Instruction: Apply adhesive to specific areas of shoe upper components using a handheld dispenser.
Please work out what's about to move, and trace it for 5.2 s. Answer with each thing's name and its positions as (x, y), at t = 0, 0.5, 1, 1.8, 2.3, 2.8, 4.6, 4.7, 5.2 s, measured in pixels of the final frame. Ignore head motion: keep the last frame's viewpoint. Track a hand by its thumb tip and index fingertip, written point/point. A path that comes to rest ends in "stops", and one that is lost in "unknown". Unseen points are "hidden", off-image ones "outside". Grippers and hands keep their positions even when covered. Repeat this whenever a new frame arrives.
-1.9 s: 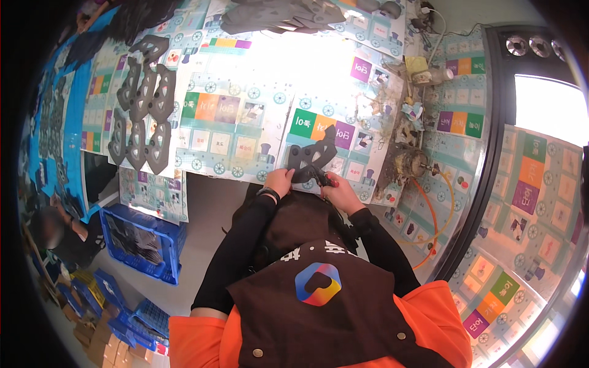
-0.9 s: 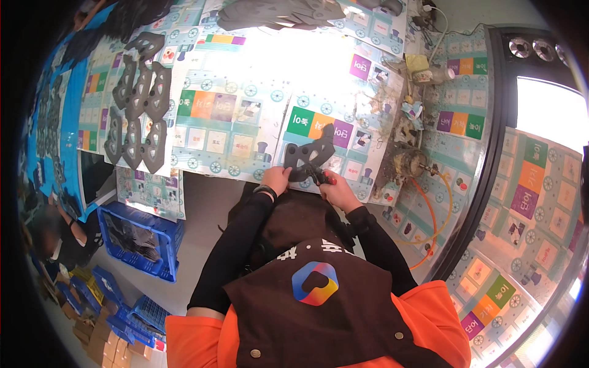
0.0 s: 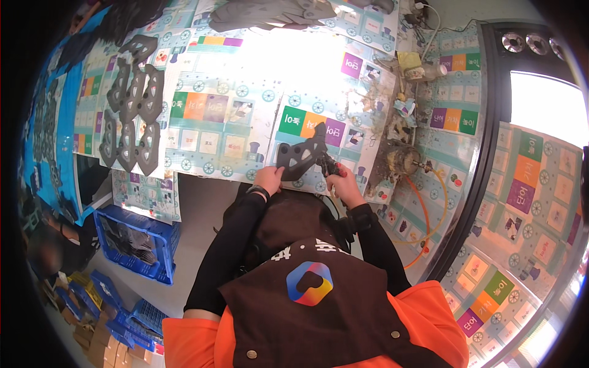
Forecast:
black glue spray gun with red handle: (329, 165) (337, 160) (339, 157) (332, 161) (326, 163) (322, 168) (350, 166) (352, 165) (363, 155)
dark grey shoe upper piece: (303, 153) (305, 151) (305, 151) (303, 151) (302, 151) (302, 152) (132, 43) (125, 58) (125, 58)
left hand: (284, 167)/(280, 179) (283, 167)/(281, 179) (284, 168)/(281, 179) (283, 167)/(281, 180) (284, 167)/(281, 179) (283, 166)/(281, 179) (180, 64)/(182, 68) (183, 68)/(185, 71) (166, 177)/(166, 176)
right hand: (332, 179)/(329, 175) (337, 174)/(335, 169) (338, 170)/(336, 165) (331, 173)/(329, 167) (328, 177)/(325, 173) (323, 182)/(320, 175) (353, 181)/(350, 169) (353, 179)/(351, 169) (354, 166)/(370, 153)

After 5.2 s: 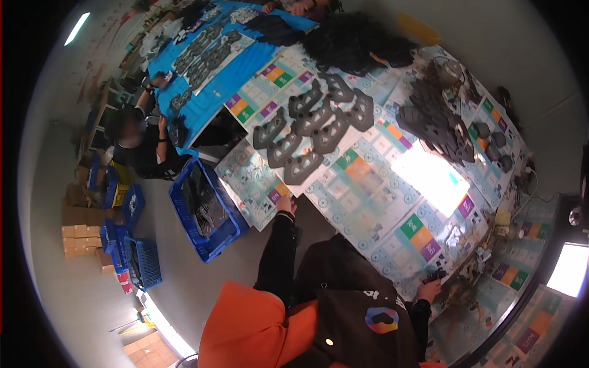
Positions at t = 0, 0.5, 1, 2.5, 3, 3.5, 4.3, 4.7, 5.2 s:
black glue spray gun with red handle: (434, 277) (421, 274) (428, 279) stops
dark grey shoe upper piece: (362, 110) (362, 110) (314, 105) (270, 61) stops
printed sheet loaded with shoe upper pieces: (308, 129) (284, 126) (274, 126) (236, 78) stops
glue-stained printed sheet: (253, 182) (253, 182) (253, 182) (253, 182) (264, 182) (252, 187) (192, 190) (293, 138) (311, 142)
left hand: (286, 196)/(286, 196) (283, 187)/(283, 185) (256, 190)/(251, 185) (269, 216)/(265, 215) (269, 221)/(274, 223) (268, 220)/(260, 222) (150, 251)/(134, 244) (231, 165)/(230, 159) (268, 155)/(264, 154)
right hand: (423, 282)/(439, 279) (429, 289)/(441, 282) (431, 282)/(440, 276) (399, 271)/(403, 264) (412, 255)/(413, 247) (385, 224)/(386, 218) (410, 219)/(411, 213) (435, 247)/(438, 241) (422, 279)/(427, 275)

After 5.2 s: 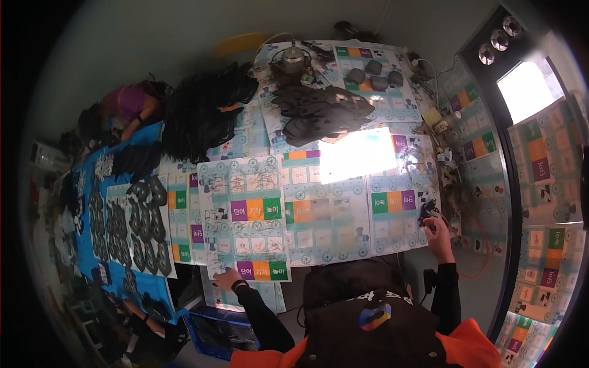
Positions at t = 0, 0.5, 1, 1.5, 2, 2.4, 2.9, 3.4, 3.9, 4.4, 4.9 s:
black glue spray gun with red handle: (428, 213) (428, 213) (428, 213) (430, 213) (416, 224) (397, 232) (393, 234) (398, 229) (402, 223) (410, 213) (410, 210)
dark grey shoe upper piece: hidden (317, 130) (348, 208) (381, 225) stops
left hand: (229, 263)/(225, 265) (324, 126)/(329, 135) (336, 227)/(337, 226) (364, 238)/(363, 235) (367, 237)/(367, 245) stops
right hand: (427, 229)/(427, 223) (440, 277)/(442, 272) (433, 251)/(436, 243) (425, 226)/(429, 210) (420, 237)/(411, 231) (401, 242)/(397, 239) (396, 242)/(395, 240) (399, 238)/(398, 236) (404, 232)/(402, 231) (409, 224)/(407, 222) (409, 220)/(407, 217)

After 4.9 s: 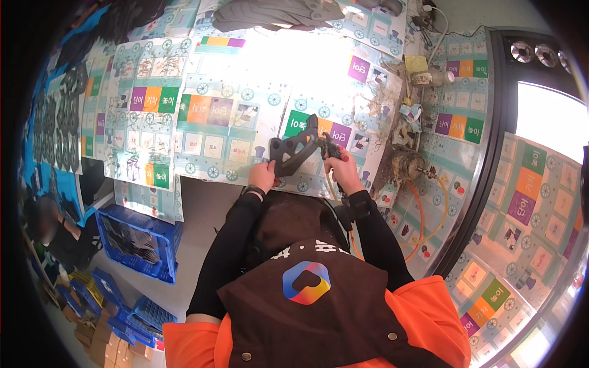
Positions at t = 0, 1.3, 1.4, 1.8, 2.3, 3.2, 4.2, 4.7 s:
black glue spray gun with red handle: (331, 150) (312, 160) (313, 160) (307, 160) (301, 163) (343, 166) (361, 208) (358, 180)
dark grey shoe upper piece: (295, 148) (295, 148) (296, 147) (295, 148) (297, 147) (110, 148) stops
dark grey shoe upper piece: hidden hidden hidden hidden hidden hidden (280, 29) (250, 36)
left hand: (274, 160)/(274, 171) (274, 160)/(273, 170) (275, 160)/(274, 171) (273, 158)/(275, 172) (272, 155)/(275, 171) (125, 169)/(120, 171) (282, 25)/(285, 39) (226, 44)/(223, 46)
right hand: (329, 161)/(328, 158) (315, 171)/(315, 169) (315, 172)/(315, 171) (309, 171)/(308, 168) (304, 173)/(304, 172) (347, 179)/(345, 170) (352, 220)/(353, 208) (355, 196)/(353, 184)

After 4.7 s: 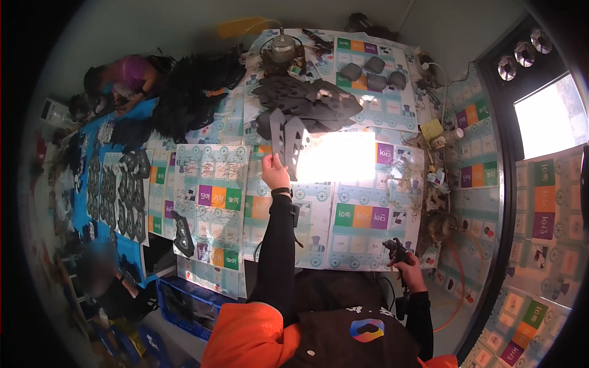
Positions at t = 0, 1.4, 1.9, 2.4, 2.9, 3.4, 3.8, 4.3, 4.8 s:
black glue spray gun with red handle: (398, 252) (383, 253) (360, 253) (356, 252) (361, 249) (369, 239) (375, 234) (376, 229) (371, 235)
dark grey shoe upper piece: (293, 145) (350, 232) stops
dark grey shoe upper piece: (277, 133) (284, 151) stops
left hand: (275, 154)/(273, 155) (331, 240)/(333, 245) (336, 246)/(334, 256) stops
right hand: (397, 265)/(395, 255) (385, 265)/(381, 257) (364, 265)/(362, 259) (360, 261)/(358, 258) (365, 258)/(362, 256) (371, 251)/(370, 246) (376, 244)/(374, 241) (376, 240)/(374, 236) (374, 246)/(371, 242)

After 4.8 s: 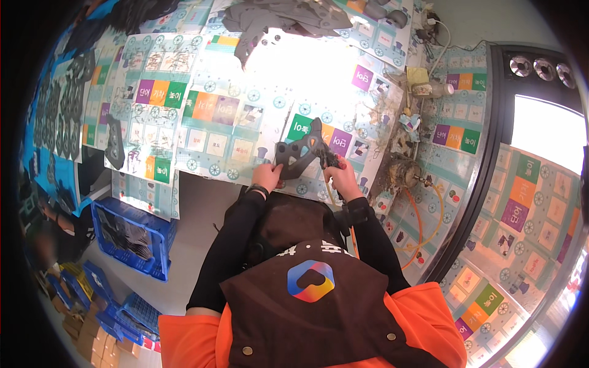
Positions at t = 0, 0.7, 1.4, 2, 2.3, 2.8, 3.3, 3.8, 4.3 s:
black glue spray gun with red handle: (329, 158) (322, 161) (316, 166) (303, 170) (341, 161) (340, 161) (349, 180) (357, 190) (365, 175)
dark grey shoe upper piece: (301, 151) (300, 151) (301, 151) (292, 151) (236, 128) (131, 143) stops
dark grey shoe upper piece: (248, 43) (248, 43) (248, 43) (248, 43) (248, 43) (248, 43) (253, 27) (286, 69) (314, 133)
left hand: (282, 164)/(280, 176) (283, 164)/(280, 176) (280, 161)/(280, 175) (278, 166)/(277, 176) (227, 150)/(225, 150) (132, 169)/(129, 177) (261, 47)/(238, 36) (273, 82)/(277, 92) (301, 155)/(283, 139)
right hand: (329, 171)/(327, 166) (324, 174)/(321, 170) (317, 178)/(315, 175) (307, 184)/(304, 178) (343, 175)/(338, 166) (341, 175)/(336, 166) (347, 196)/(345, 185) (354, 203)/(352, 193) (363, 191)/(360, 181)

